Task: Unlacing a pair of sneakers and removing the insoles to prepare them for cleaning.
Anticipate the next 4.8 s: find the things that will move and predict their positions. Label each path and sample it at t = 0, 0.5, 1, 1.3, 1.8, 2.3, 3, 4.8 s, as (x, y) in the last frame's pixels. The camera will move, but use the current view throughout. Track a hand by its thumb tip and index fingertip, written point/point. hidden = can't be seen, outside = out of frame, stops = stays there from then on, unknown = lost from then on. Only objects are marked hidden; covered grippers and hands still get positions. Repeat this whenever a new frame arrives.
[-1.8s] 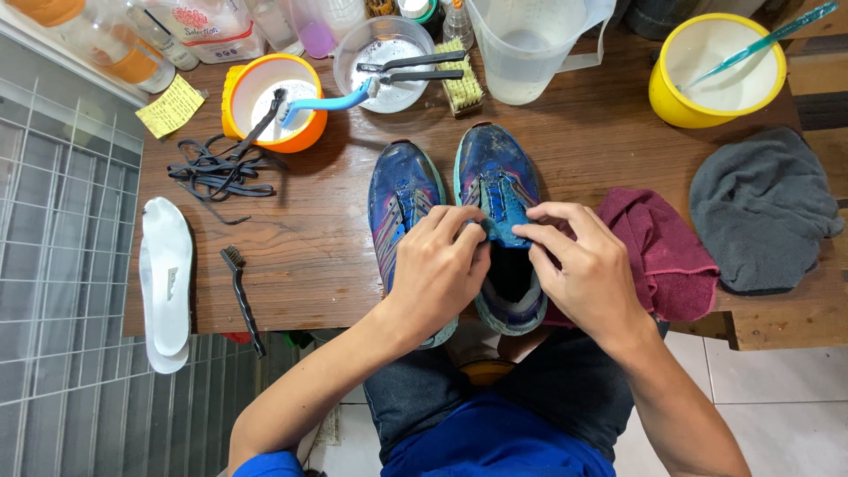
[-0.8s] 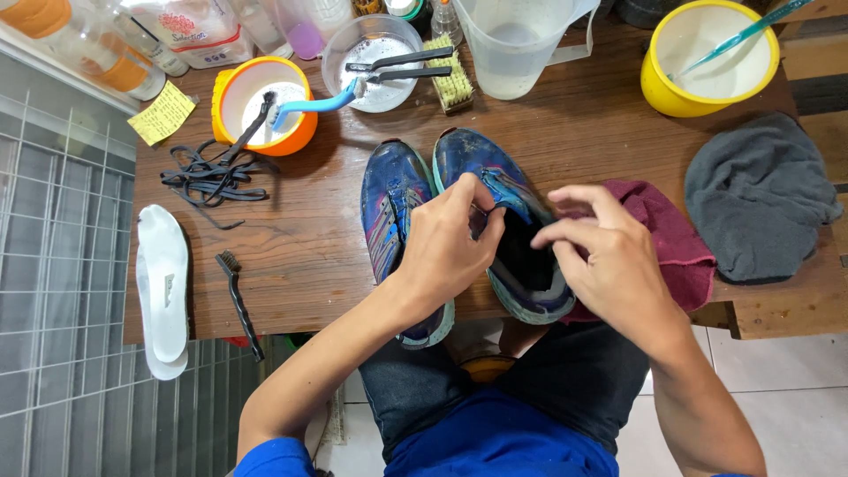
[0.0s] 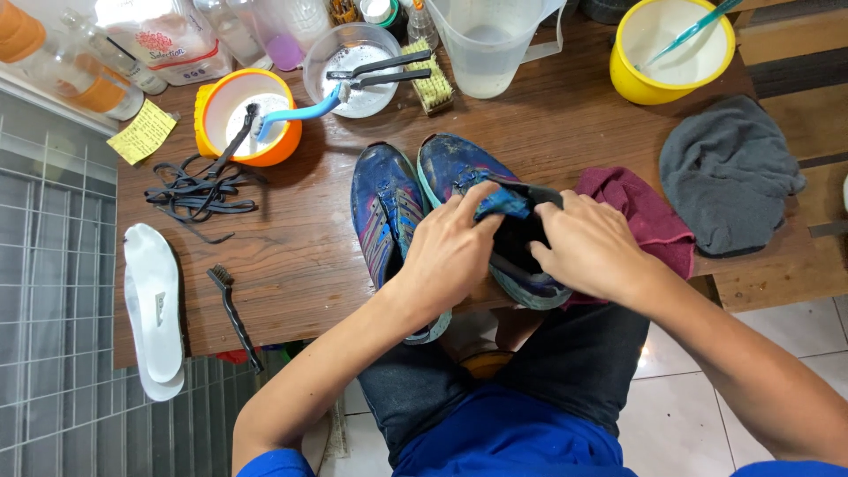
blue sneaker with mint sole: (501, 216) (500, 216) (503, 221) (504, 218) (504, 218) (509, 214) (530, 218) (499, 196)
black insole: hidden hidden hidden (530, 246) (523, 247) (556, 238) (552, 267) (544, 286)
left hand: (489, 229)/(495, 229) (519, 276)/(487, 220) (519, 274)/(482, 211) (519, 279)/(490, 214) (512, 280)/(484, 211) (521, 282)/(492, 220) (494, 248)/(497, 217) (457, 263)/(455, 219)
right hand: (537, 247)/(540, 218) (529, 229)/(537, 231) (526, 235)/(538, 240) (537, 215)/(522, 214) (525, 228)/(533, 233) (557, 222)/(546, 234) (564, 249)/(583, 266) (571, 312)/(553, 303)

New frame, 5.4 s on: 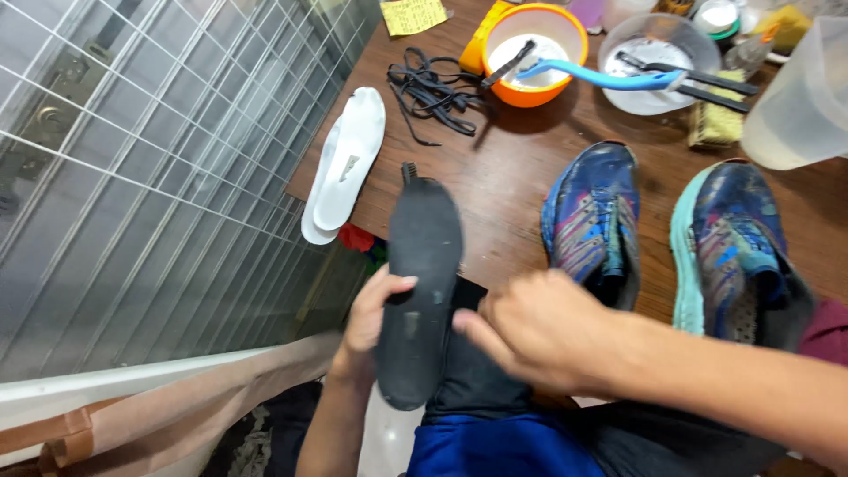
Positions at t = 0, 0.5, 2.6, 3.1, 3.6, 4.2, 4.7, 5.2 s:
blue sneaker with mint sole: (739, 262) (739, 262) (739, 262) (739, 262) (739, 262) (771, 289) (789, 279) (789, 279)
blue sneaker with mint sole: (594, 238) (594, 238) (594, 238) (594, 238) (594, 238) (596, 252) (589, 251) (607, 253)
black insole: (419, 291) (353, 279) (402, 192) (398, 200) stops
left hand: (407, 284)/(412, 269) (343, 262)/(349, 238) (467, 249)/(450, 217) (465, 254)/(452, 220) (579, 266)/(580, 230) (605, 303)/(607, 246) (585, 249)/(595, 235) (620, 252)/(634, 246)
right hand: (462, 313)/(500, 327) (428, 190)/(409, 187) outside unknown

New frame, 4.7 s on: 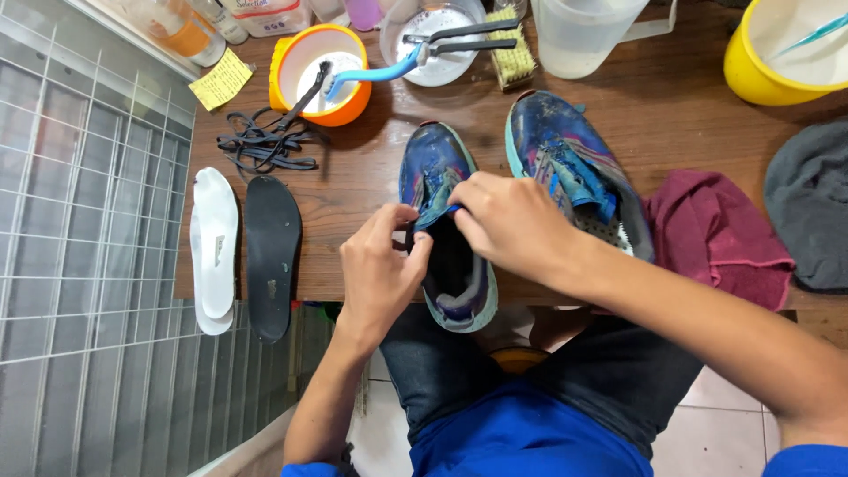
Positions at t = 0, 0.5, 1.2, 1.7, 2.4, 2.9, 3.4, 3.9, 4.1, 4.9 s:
blue sneaker with mint sole: (445, 225) (456, 224) (459, 228) (462, 231) (457, 228) (462, 227) (467, 216) (474, 215) (454, 206) (478, 224)
black insole: hidden hidden hidden hidden (474, 239) (489, 244) (528, 274) (624, 392) (570, 307) (327, 335)
left hand: (418, 233)/(414, 219) (443, 223)/(441, 215) (466, 254)/(457, 210) (468, 272)/(458, 211) (495, 277)/(443, 201) (496, 283)/(450, 199) (498, 294)/(458, 215) (475, 272)/(450, 203) (445, 266)/(436, 227) (290, 378)/(286, 341)
right hand: (459, 211)/(461, 208) (488, 237)/(493, 234) (495, 255)/(518, 269) (491, 241)/(511, 257) (494, 239)/(503, 235) (500, 215)/(504, 227) (559, 269)/(561, 273) (756, 415)/(752, 401) (641, 347)/(633, 330) (371, 302)/(366, 301)

